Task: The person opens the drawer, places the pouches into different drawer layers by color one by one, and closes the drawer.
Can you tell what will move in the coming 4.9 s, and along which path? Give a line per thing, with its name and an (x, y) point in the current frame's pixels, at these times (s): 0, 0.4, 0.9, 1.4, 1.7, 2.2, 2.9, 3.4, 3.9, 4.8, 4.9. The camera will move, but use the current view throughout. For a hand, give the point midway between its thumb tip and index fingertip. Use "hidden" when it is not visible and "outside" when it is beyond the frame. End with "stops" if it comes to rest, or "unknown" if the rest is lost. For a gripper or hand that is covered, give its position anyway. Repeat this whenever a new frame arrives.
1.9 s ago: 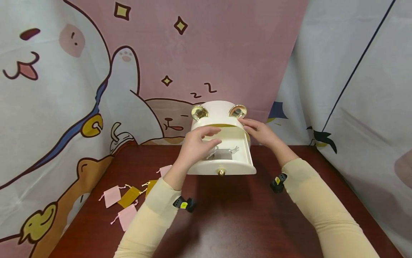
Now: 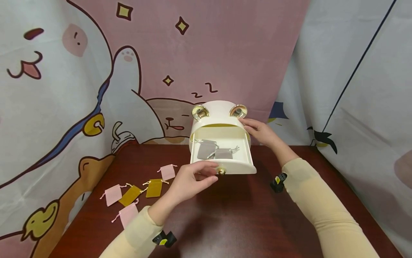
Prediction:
cream arched drawer with gold knob: (222, 156) (222, 156) (222, 156) (222, 155) (222, 153) (221, 144) (222, 135) stops
left hand: (222, 173) (225, 177) (227, 175) (226, 172) (227, 166) (226, 153) (224, 140) (224, 136) (222, 140) (227, 152) (227, 153)

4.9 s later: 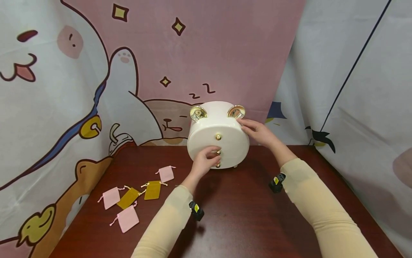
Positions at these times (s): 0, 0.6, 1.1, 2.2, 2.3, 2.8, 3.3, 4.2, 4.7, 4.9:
cream rectangular drawer with gold knob: (220, 150) (220, 150) (220, 153) (220, 162) (220, 163) (221, 168) stops
left hand: (226, 153) (225, 153) (225, 156) (227, 176) (227, 178) (228, 186) (227, 187) (209, 181) (184, 175) (175, 173)

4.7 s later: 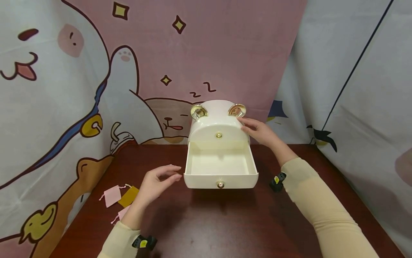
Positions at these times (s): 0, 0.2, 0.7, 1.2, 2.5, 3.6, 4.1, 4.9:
mustard yellow drawstring pouch: (153, 189) (153, 189) (153, 189) (153, 189) (154, 189) (158, 181) (163, 170) (184, 155)
left hand: (184, 173) (175, 172) (162, 174) (161, 176) (161, 182) (163, 172) (167, 159) (188, 142)

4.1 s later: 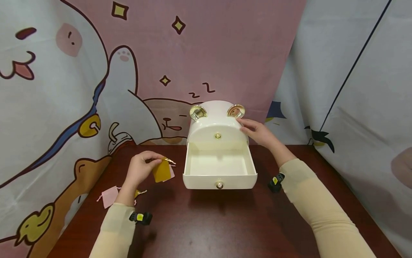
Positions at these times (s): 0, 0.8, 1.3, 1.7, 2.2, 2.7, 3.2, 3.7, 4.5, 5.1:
mustard yellow drawstring pouch: (162, 171) (183, 155) (204, 158) (219, 157) (227, 157) (229, 168) stops
left hand: (166, 160) (187, 142) (210, 144) (225, 144) (233, 144) (236, 145) (232, 151) (220, 154) (188, 159) (166, 165)

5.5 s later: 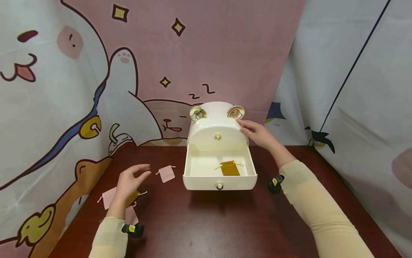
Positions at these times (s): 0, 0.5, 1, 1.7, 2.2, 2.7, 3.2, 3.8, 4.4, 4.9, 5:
mustard yellow drawstring pouch: (131, 199) (131, 199) (131, 199) (130, 198) (130, 198) (132, 194) (141, 186) (153, 178) (166, 173) (179, 165) (181, 164)
left hand: (153, 170) (142, 179) (141, 189) (141, 193) (140, 194) (140, 187) (145, 178) (156, 169) (167, 163) (181, 155) (183, 153)

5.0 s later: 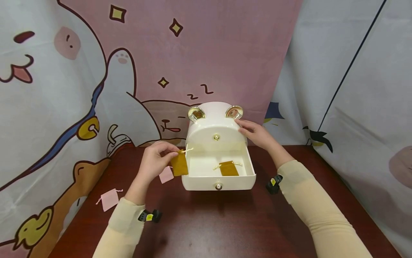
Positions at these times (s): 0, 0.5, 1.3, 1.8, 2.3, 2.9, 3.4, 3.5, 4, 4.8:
mustard yellow drawstring pouch: (180, 164) (195, 162) (209, 161) (212, 168) stops
left hand: (182, 154) (199, 150) (215, 151) (216, 151) (217, 154) (217, 163) (222, 177) (222, 179) (225, 189) (225, 190)

